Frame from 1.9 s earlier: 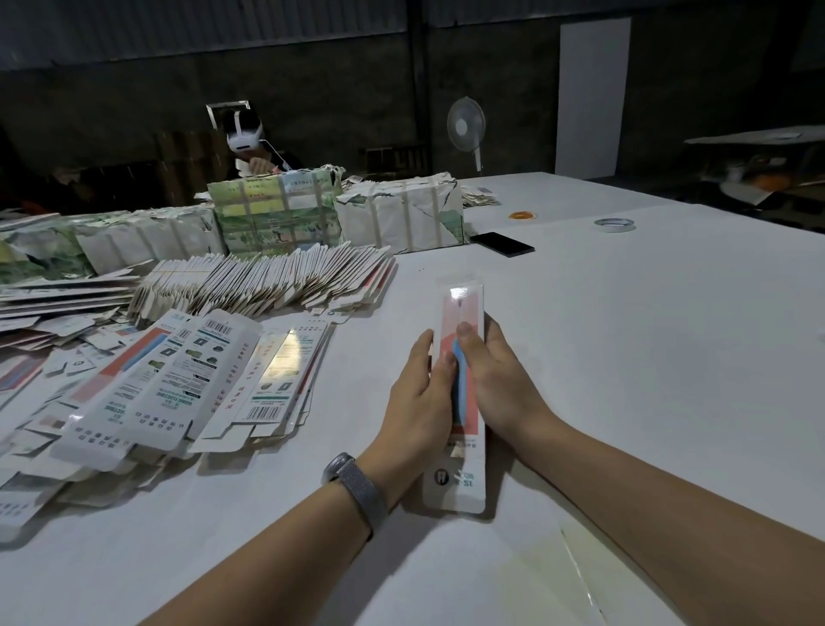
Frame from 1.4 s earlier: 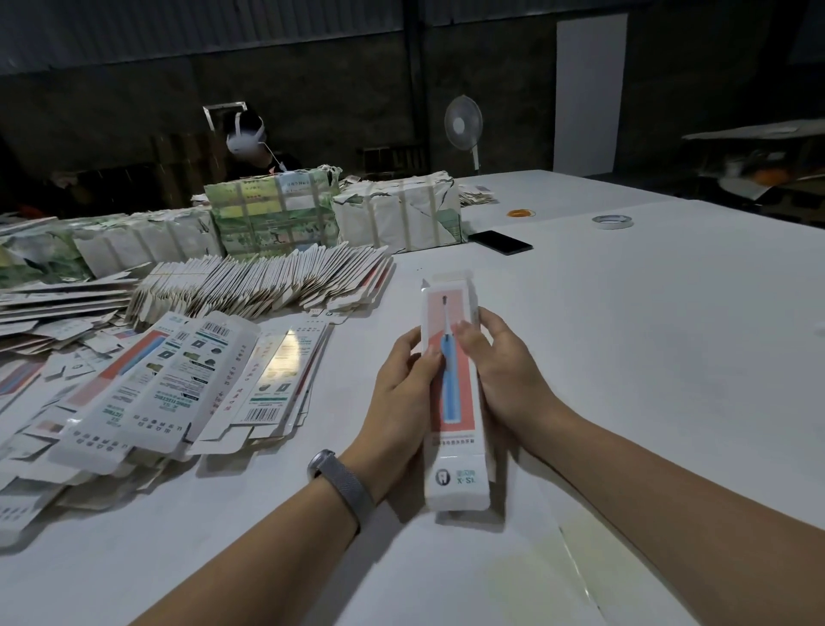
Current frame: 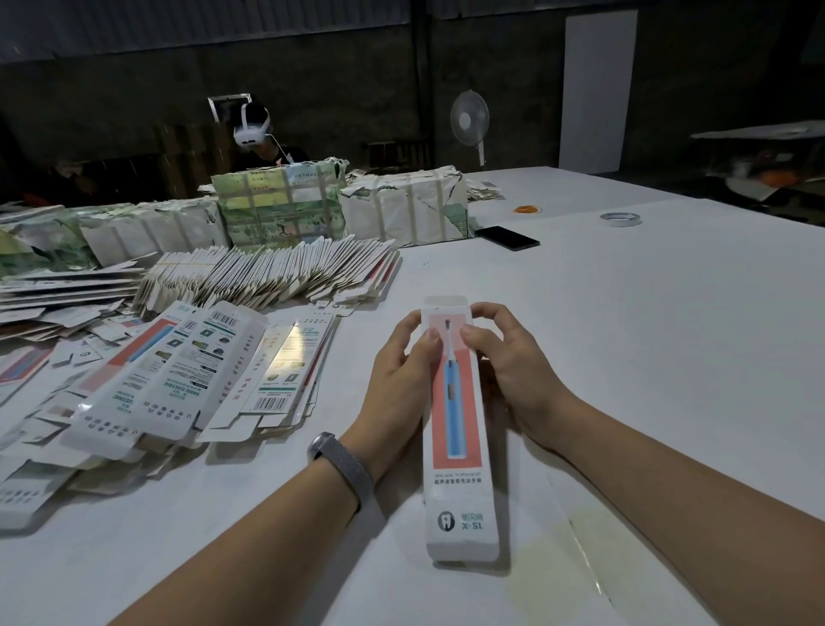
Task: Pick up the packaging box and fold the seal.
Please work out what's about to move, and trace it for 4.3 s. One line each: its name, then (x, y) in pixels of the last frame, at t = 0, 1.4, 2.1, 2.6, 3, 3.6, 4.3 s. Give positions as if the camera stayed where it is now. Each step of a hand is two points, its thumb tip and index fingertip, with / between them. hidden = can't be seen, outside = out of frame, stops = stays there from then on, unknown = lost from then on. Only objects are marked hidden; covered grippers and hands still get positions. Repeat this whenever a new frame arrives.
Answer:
white and pink toothbrush box: (455, 419) (460, 430) (465, 438) (469, 443) (469, 446) (463, 453) (457, 454)
left hand: (431, 329)/(442, 316) (446, 337)/(446, 325) (457, 342)/(456, 326) (462, 344)/(461, 325) (467, 349)/(465, 327) (475, 355)/(467, 326) (464, 349)/(461, 332)
right hand: (464, 321)/(460, 320) (462, 326)/(452, 329) (465, 318)/(466, 335) (471, 328)/(469, 344) (468, 328)/(471, 345) (476, 332)/(466, 334) (479, 326)/(461, 338)

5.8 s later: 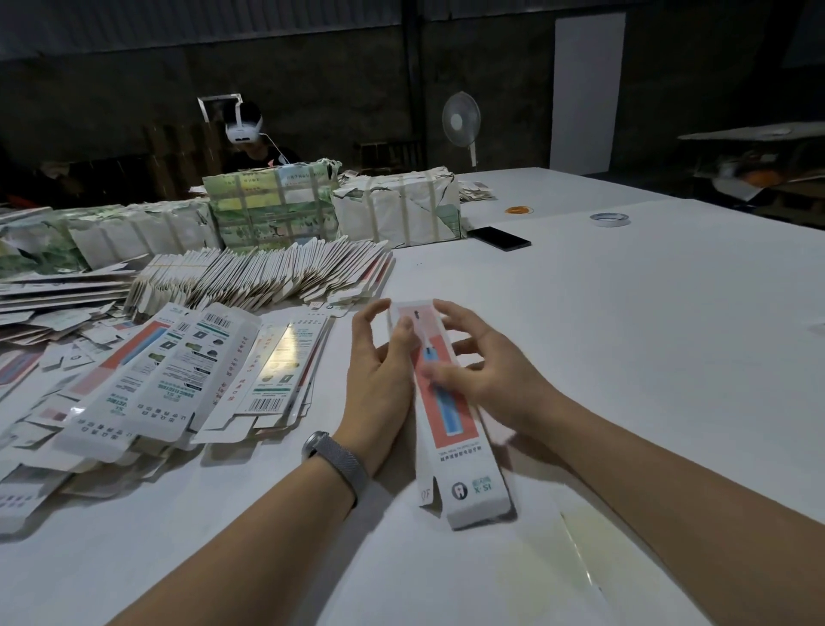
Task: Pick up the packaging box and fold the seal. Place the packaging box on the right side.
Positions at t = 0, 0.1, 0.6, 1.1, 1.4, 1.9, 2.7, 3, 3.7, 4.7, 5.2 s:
white and pink toothbrush box: (442, 407) (438, 398) (586, 346) outside outside outside hidden hidden hidden hidden hidden
white and pink toothbrush box: (268, 369) (268, 369) (268, 369) (268, 369) (268, 369) (268, 369) (291, 349) (414, 270) (468, 367) (468, 380) (463, 376)
left hand: (408, 319)/(398, 306) (399, 314)/(388, 304) (392, 314)/(399, 303) (401, 324)/(417, 327) (413, 321)/(437, 323) (433, 356)/(448, 343) (330, 351)/(339, 324) (392, 301)/(396, 257) (435, 333)/(437, 321) (458, 328)/(438, 341) (447, 335)/(448, 344)
right hand: (418, 358)/(430, 301) (398, 397)/(416, 309) (537, 351)/(536, 302) outside outside (464, 349)/(454, 339) (446, 373)/(430, 367) (448, 334)/(444, 318) (479, 307)/(441, 321) (475, 312)/(452, 317) (470, 317)/(440, 321)

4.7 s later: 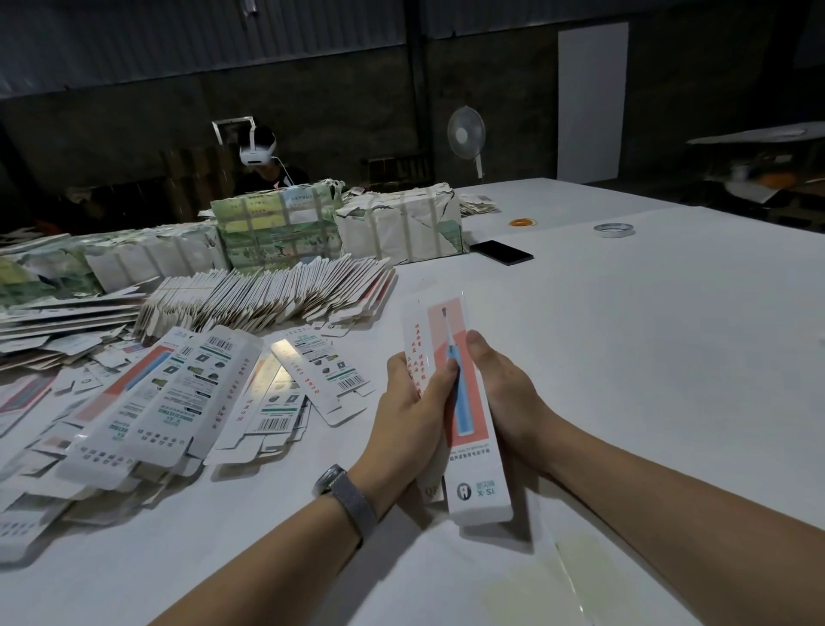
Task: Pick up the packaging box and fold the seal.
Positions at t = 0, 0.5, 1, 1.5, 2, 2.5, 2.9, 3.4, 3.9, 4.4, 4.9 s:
white and pink toothbrush box: (455, 407) (450, 404) (442, 419) (460, 435) (460, 450) (465, 456) (464, 452) (464, 459) (469, 470) (469, 478) (471, 479)
left hand: (449, 351)/(432, 363) (438, 359)/(442, 366) (408, 342)/(438, 357) (441, 355)/(448, 345) (432, 356)/(435, 334) (438, 358)/(445, 338) (436, 355)/(431, 338) (441, 360)/(437, 345) (455, 367)/(454, 355) (460, 371)/(459, 357) (468, 379)/(458, 345)
right hand: (468, 333)/(444, 340) (460, 340)/(433, 343) (443, 353)/(439, 354) (457, 353)/(452, 308) (456, 360)/(442, 334) (466, 354)/(453, 344) (457, 352)/(466, 329) (460, 350)/(448, 347) (464, 347)/(453, 357) (460, 348)/(455, 362) (467, 344)/(459, 358)

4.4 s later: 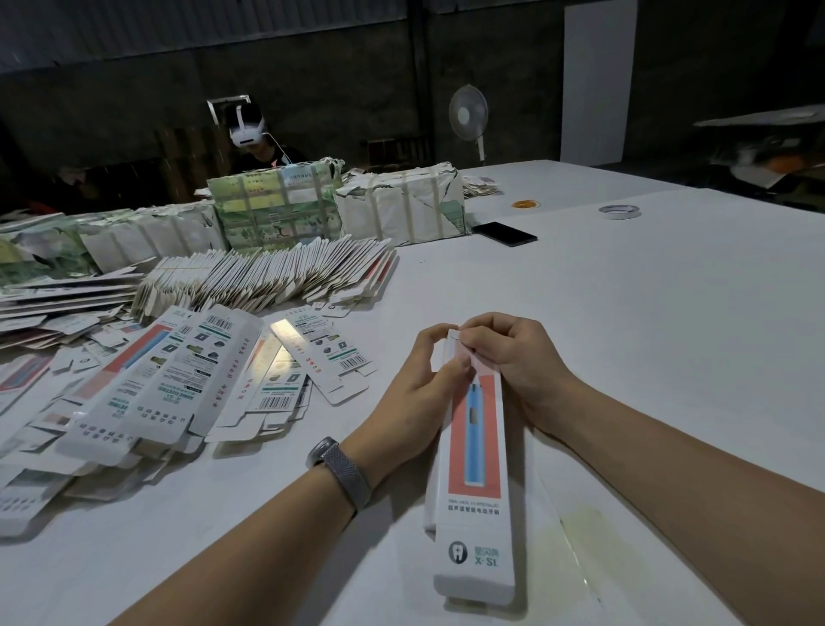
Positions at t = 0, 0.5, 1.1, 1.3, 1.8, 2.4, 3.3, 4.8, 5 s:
white and pink toothbrush box: (474, 454) (475, 456) (471, 456) (466, 443) (461, 432) (467, 428) (624, 326) hidden hidden
left hand: (465, 349)/(464, 335) (473, 358)/(462, 324) (466, 350)/(462, 325) (456, 343)/(453, 323) (438, 337)/(433, 320) (444, 340)/(435, 312) (425, 328)/(425, 321) (428, 359)/(444, 361) (380, 347)/(377, 327)
right hand: (464, 327)/(459, 340) (471, 322)/(463, 337) (475, 323)/(459, 333) (479, 315)/(458, 325) (462, 323)/(466, 321) (468, 318)/(470, 322) (628, 339)/(607, 282) (442, 348)/(427, 353) (445, 360)/(426, 360)

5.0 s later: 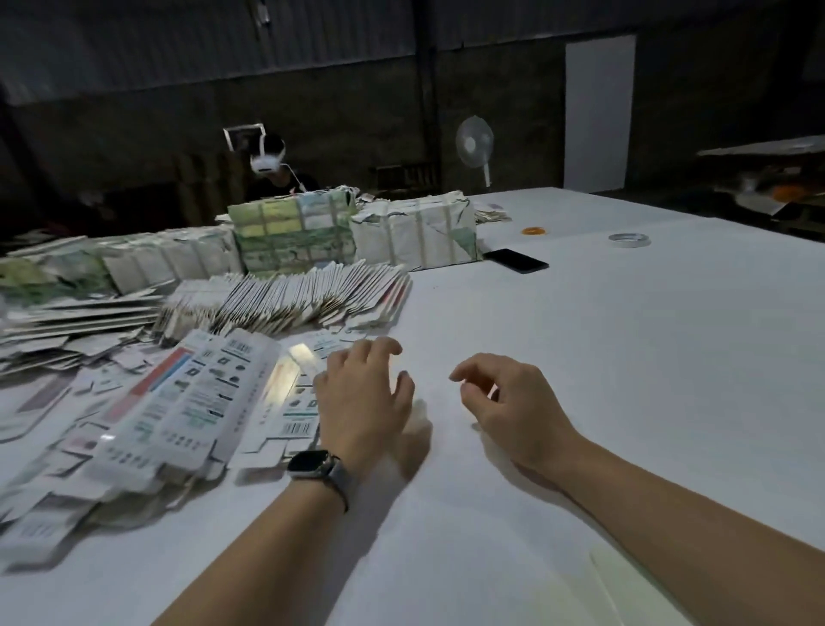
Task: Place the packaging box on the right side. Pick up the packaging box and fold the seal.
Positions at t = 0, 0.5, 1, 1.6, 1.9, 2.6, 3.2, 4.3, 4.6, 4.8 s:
white and pink toothbrush box: (320, 355) (337, 369) (338, 376) (468, 299) (472, 378) (471, 413) (477, 418) (474, 424) stops
left hand: (402, 374)/(398, 354) (378, 384)/(377, 369) (375, 387)/(367, 361) (428, 374)/(451, 309) (445, 376)/(424, 326) (440, 359)/(438, 344) (462, 358)/(442, 346) (467, 360)/(458, 345) (459, 361)/(465, 346) (458, 356)/(464, 348)
right hand: (466, 389)/(449, 388) (464, 394)/(446, 394) (463, 394)/(447, 396) (482, 333)/(472, 339) (474, 350)/(459, 359) (486, 335)/(452, 355) (487, 341)/(463, 354) (467, 343)/(450, 342) (475, 341)/(460, 331) (470, 346)/(461, 331)

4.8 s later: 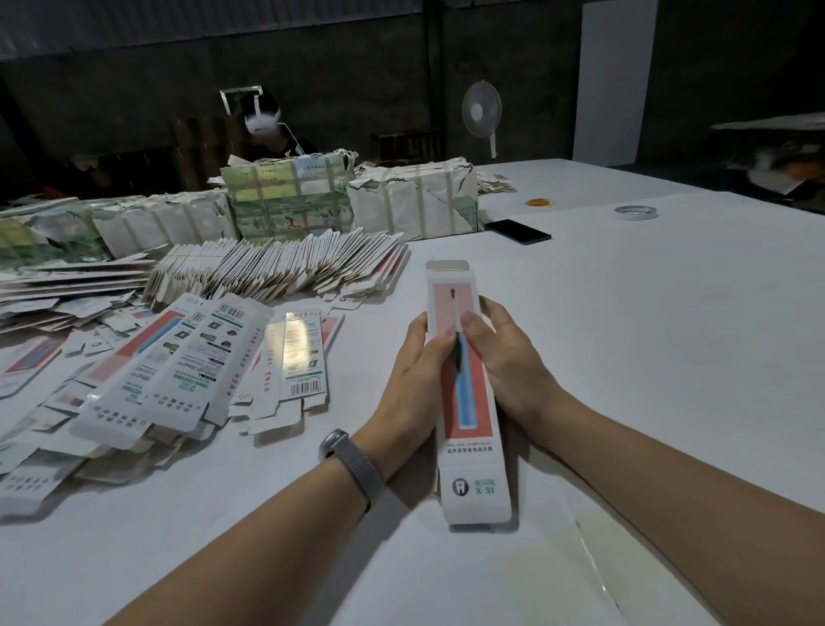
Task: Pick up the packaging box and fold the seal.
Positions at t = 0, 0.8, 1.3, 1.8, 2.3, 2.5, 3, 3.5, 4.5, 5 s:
white and pink toothbrush box: (464, 391) (462, 398) (461, 409) (469, 417) (473, 422) (475, 423) (471, 423) (472, 423) (476, 444) (475, 448)
left hand: (451, 321)/(458, 314) (444, 320)/(440, 298) (440, 319)/(436, 297) (449, 320)/(443, 301) (460, 326)/(453, 306) (459, 326)/(452, 306) (459, 328)/(445, 302) (466, 335)/(442, 313) (482, 349)/(463, 328) (486, 351)/(471, 330)
right hand: (464, 311)/(456, 296) (468, 309)/(458, 305) (455, 316)/(452, 304) (460, 312)/(453, 304) (469, 320)/(461, 315) (471, 319)/(465, 305) (473, 314)/(475, 281) (470, 315)/(458, 307) (477, 323)/(476, 335) (476, 319)/(469, 331)

